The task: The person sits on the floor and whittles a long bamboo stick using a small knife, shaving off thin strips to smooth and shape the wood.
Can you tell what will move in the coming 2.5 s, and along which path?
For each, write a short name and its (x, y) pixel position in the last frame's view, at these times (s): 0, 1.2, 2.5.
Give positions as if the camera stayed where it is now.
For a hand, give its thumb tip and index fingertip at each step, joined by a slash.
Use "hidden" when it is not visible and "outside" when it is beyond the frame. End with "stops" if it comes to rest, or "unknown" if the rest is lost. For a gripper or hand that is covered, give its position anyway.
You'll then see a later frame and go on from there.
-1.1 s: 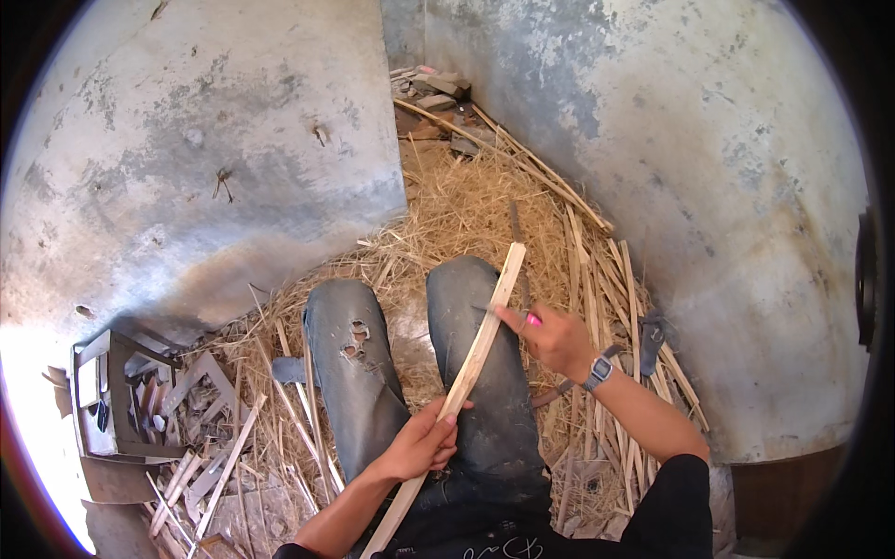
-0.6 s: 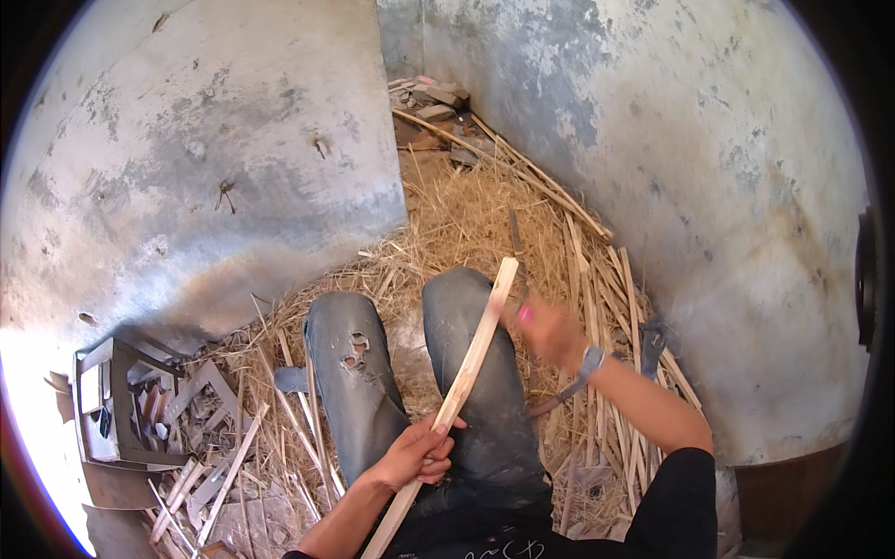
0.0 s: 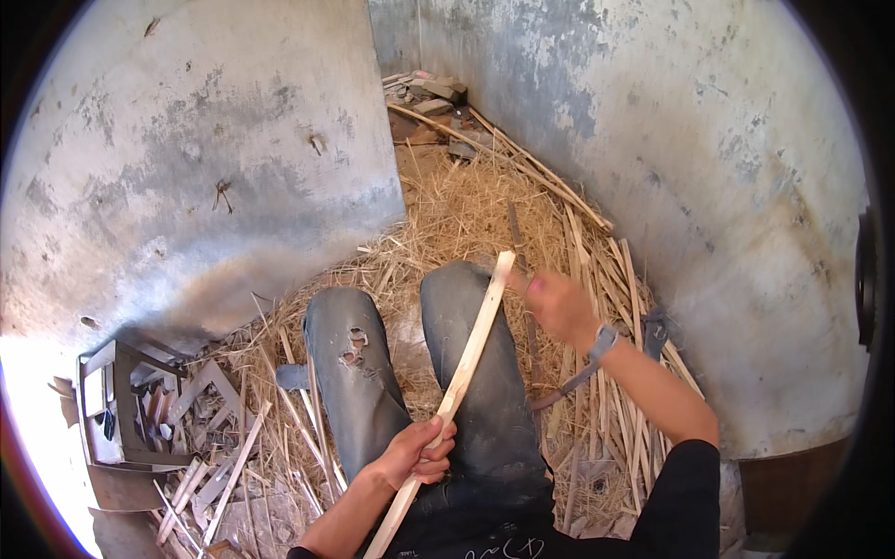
small knife with pink handle: (517, 281) (496, 331) (504, 308)
left hand: (437, 415)/(444, 439) (440, 408)/(433, 434) (435, 408)/(424, 432)
right hand: (531, 299)/(497, 282) (504, 357)/(464, 342) (518, 322)/(485, 300)

